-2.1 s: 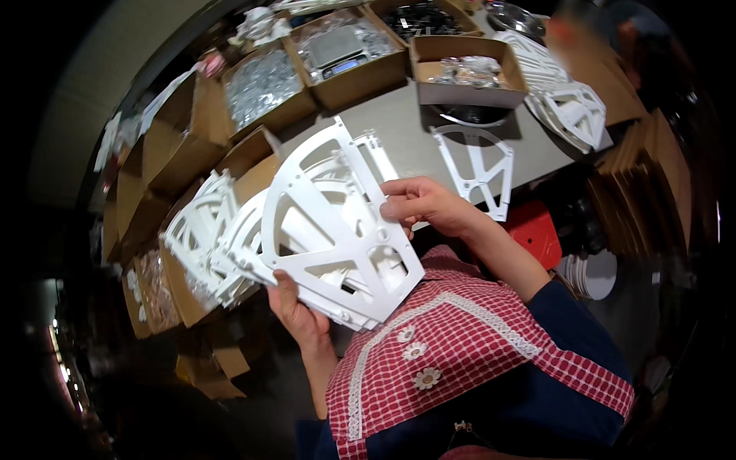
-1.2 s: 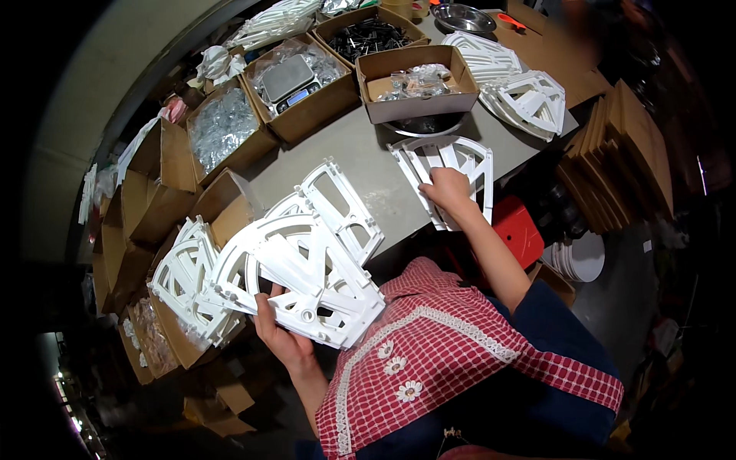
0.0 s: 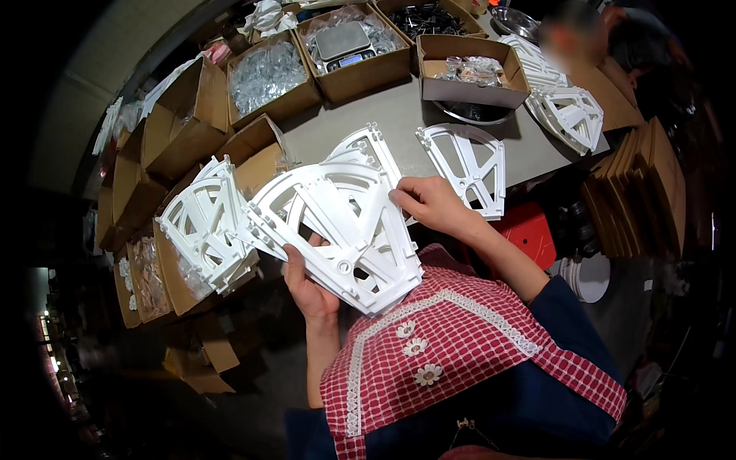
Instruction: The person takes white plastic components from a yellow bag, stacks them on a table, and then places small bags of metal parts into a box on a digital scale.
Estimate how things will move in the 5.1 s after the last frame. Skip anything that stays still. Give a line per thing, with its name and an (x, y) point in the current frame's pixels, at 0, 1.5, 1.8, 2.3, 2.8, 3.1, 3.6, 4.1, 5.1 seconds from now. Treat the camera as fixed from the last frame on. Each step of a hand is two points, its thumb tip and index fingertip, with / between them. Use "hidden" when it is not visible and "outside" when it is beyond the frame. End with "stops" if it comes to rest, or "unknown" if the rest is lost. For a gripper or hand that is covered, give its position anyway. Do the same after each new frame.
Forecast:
stack of white plastic fan-shaped frames: (336, 236) (314, 247) (320, 244) (317, 239) (265, 267) (219, 297) (275, 269) (243, 275) (288, 261)
white plastic fan-shaped frame: (342, 231) (478, 172) (466, 169) (472, 166) stops
white plastic fan-shaped plate: hidden (317, 242) (324, 241) (324, 235) (339, 141) (357, 174) (358, 182) hidden hidden
white plastic fan-shaped frame: hidden hidden hidden hidden (281, 249) (226, 286) (293, 256) (376, 175) (366, 181)
white plastic fan-shaped plate: hidden hidden hidden hidden hidden hidden hidden (252, 269) (301, 249)
left hand: (286, 247)/(308, 229) (252, 260)/(275, 252) (261, 259)/(282, 246) (281, 251)/(302, 237) (220, 311)/(229, 280) (186, 350)/(188, 319) (229, 306)/(236, 280) (199, 317)/(213, 286) (233, 285)/(255, 268)
right hand: (394, 194)/(401, 200) (521, 166)/(516, 167) (500, 162)/(510, 155) (361, 240)/(367, 207) (400, 159)/(397, 148) (391, 166)/(393, 166) (362, 202)/(360, 199) (409, 155)/(398, 161) (363, 183)/(364, 186)

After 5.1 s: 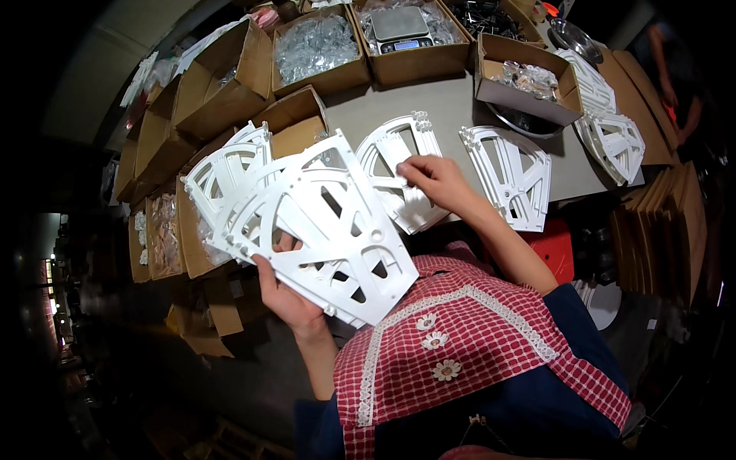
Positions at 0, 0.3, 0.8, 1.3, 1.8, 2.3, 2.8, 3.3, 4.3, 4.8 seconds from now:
stack of white plastic fan-shaped frames: (316, 239) (310, 218) (336, 222) (359, 223) (343, 200) (229, 255) (274, 242) (361, 191) (401, 180) (407, 174)
white plastic fan-shaped plate: (333, 230) (375, 187) (590, 183) (519, 178) (519, 178) (519, 178) hidden hidden hidden hidden
white plastic fan-shaped frame: hidden hidden (333, 223) (357, 223) (371, 204) (412, 163) (539, 177) (519, 173) (521, 172) (531, 184)
left hand: (255, 255)/(281, 241) (276, 237)/(299, 222) (262, 235)/(283, 231) (278, 228)/(306, 216) (280, 229)/(294, 200) (197, 299)/(203, 274) (236, 271)/(252, 258) (315, 194)/(339, 187) (386, 209)/(369, 187) (373, 208)/(371, 182)
right hand: (405, 172)/(404, 174) (425, 188)/(425, 188) (613, 220)/(608, 195) (496, 180)/(496, 174) (427, 203)/(426, 201) (454, 163)/(449, 165) (572, 187)/(567, 185) (546, 185)/(553, 175) (461, 185)/(472, 164) (510, 188)/(509, 174)

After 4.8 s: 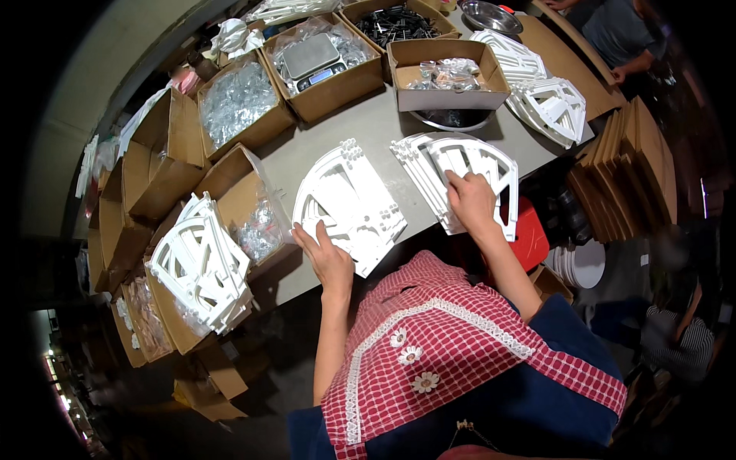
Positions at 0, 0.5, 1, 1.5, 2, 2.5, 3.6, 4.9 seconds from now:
white plastic fan-shaped frame: (199, 262) (199, 262) (195, 274) (373, 161) (479, 168) (477, 174) stops
small white cardboard box: (447, 76) (447, 76) (447, 76) (447, 76) (447, 76) (447, 76) (445, 74) outside
small bags of metal parts: (447, 75) (447, 75) (447, 75) (447, 75) (447, 75) (447, 75) (444, 75) (502, 3)
left hand: (328, 247)/(319, 223) (232, 273)/(218, 262) (175, 306)/(174, 305) (202, 280)/(192, 279) (202, 282)/(191, 294) (193, 286)/(189, 298) (189, 291)/(190, 303) (194, 316)/(190, 336)
right hand: (453, 187)/(449, 174) (436, 177)/(432, 161) (293, 234)/(280, 223) (440, 164)/(426, 160) (523, 181)/(519, 176) (521, 192)/(519, 188) (488, 85)/(485, 94) (528, 18)/outside

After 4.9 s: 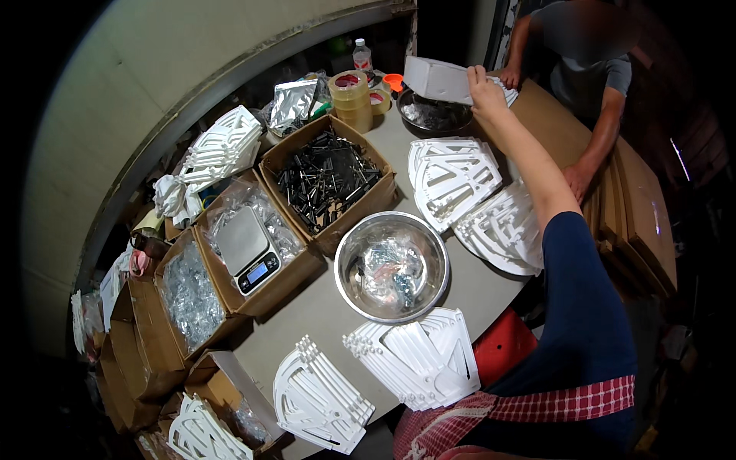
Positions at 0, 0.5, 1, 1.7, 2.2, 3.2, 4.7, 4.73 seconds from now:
small white cardboard box: (442, 80) (348, 138) (330, 166) (305, 213) stops
white plastic fan-shaped plate: (207, 435) (203, 445) outside (315, 378) (320, 375) hidden hidden hidden
white plastic fan-shaped frame: hidden hidden hidden (213, 452) (218, 436) (290, 437) (322, 405) (322, 405)
white plastic fan-shaped plate: hidden hidden hidden hidden hidden (219, 458) (226, 445) (234, 443)
pile of white plastic fan-shaped frames: (209, 437) (209, 437) (209, 437) (209, 437) (209, 437) (209, 437) (226, 446) (223, 442)
left hand: outside outside outside outside (218, 453)/(219, 459) (265, 453)/(271, 446) (220, 453)/(221, 445) (219, 453)/(219, 444)
right hand: (471, 104)/(472, 72) (410, 122)/(407, 134) (313, 248)/(314, 225) (327, 389)/(322, 367) (347, 389)/(341, 379) (330, 428)/(330, 413) (257, 414)/(250, 410) (267, 411)/(258, 408)

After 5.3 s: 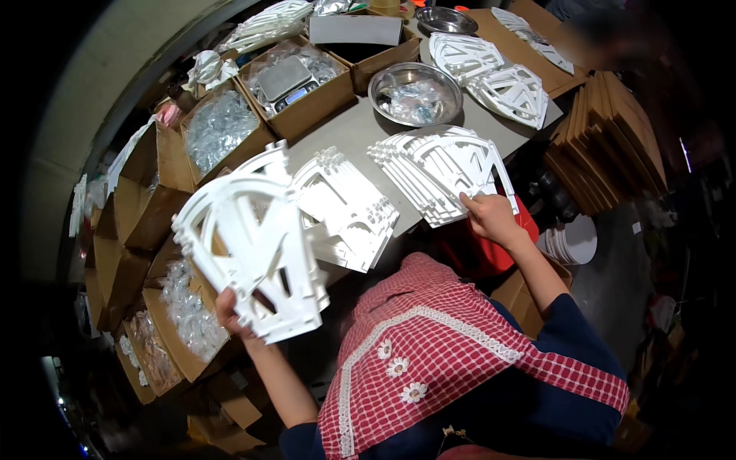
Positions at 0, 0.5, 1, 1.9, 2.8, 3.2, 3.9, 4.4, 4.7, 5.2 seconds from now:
white plastic fan-shaped plate: (462, 175) (446, 170) (443, 168) hidden hidden hidden hidden hidden hidden hidden
pile of white plastic fan-shaped frames: (253, 247) (312, 233) (317, 241) (289, 264) (283, 278) (245, 317) (250, 324) (235, 356) (241, 354) (244, 355)
white plastic fan-shaped frame: (251, 253) (312, 235) (330, 231) (445, 169) (440, 165) stops
white plastic fan-shaped plate: hidden hidden hidden (293, 257) (274, 273) (304, 213) (316, 219) (316, 219) hidden hidden
white plastic fan-shaped frame: hidden hidden hidden hidden hidden (290, 268) (296, 275) (265, 283) (300, 226) (322, 230)
white plastic fan-shaped plate: hidden hidden hidden hidden hidden (243, 310) (247, 318) (235, 351) (240, 346) (243, 349)
left hand: (224, 294)/(234, 273) (287, 269)/(290, 239) (292, 278)/(288, 255) (265, 299)/(265, 278) (282, 316)/(273, 293) (241, 352)/(241, 334) (257, 347)/(258, 334) (239, 386)/(237, 365) stops
right hand: (474, 214)/(464, 199) (454, 200)/(450, 191) (386, 196)/(389, 197) (483, 149)/(489, 147) (318, 312)/(304, 285) (345, 185)/(342, 178) (326, 274)/(317, 259) (309, 341)/(269, 319) (294, 276)/(281, 248) (351, 228)/(361, 222)

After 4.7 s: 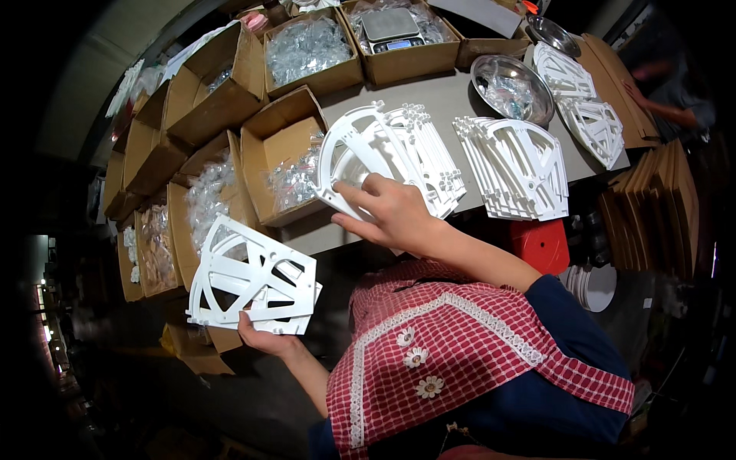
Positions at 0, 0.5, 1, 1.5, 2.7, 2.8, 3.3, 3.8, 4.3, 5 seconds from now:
pile of white plastic fan-shaped frames: (251, 282) (252, 285) (254, 273) (265, 262) (311, 229) (328, 226) (345, 211) (351, 214) (356, 216) (332, 205)
white plastic fan-shaped frame: (370, 170) (385, 182) (398, 178) (394, 170) (415, 155) stops
white plastic fan-shaped plate: (253, 274) (256, 278) (258, 267) (271, 254) (330, 218) (352, 213) (510, 177) (538, 156) (524, 170) hidden
white plastic fan-shaped frame: hidden hidden hidden hidden hidden hidden (348, 210) (354, 212) (358, 214) (533, 157)
left hand: (239, 315)/(244, 294) (237, 318)/(244, 296) (235, 306)/(242, 286) (245, 297)/(248, 273) (289, 251)/(298, 239) (296, 244)/(306, 234) (303, 224)/(326, 212) (287, 224)/(326, 227) (297, 226)/(332, 226) (288, 219)/(312, 224)
right hand: (343, 220)/(340, 185) (415, 192)/(425, 190) (436, 223)/(436, 230) (443, 206)/(456, 213) (419, 187)/(414, 189) (405, 205)/(409, 203) (562, 170)/(547, 166) (515, 184)/(507, 161) (446, 201)/(442, 191) (575, 155)/(571, 156)

